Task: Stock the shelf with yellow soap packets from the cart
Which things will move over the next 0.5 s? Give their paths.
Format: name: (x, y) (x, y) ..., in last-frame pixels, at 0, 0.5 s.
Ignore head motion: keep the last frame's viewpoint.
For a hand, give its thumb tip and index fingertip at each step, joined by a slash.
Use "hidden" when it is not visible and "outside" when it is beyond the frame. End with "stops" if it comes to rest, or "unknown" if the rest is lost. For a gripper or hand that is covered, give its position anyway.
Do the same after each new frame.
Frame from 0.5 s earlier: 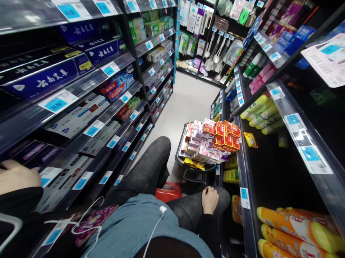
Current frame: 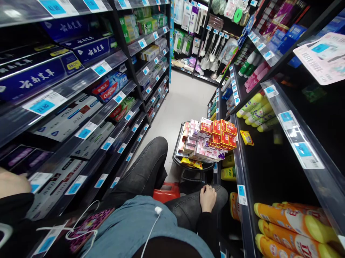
right hand: (206, 188)/(203, 190) (252, 148)/(256, 147)

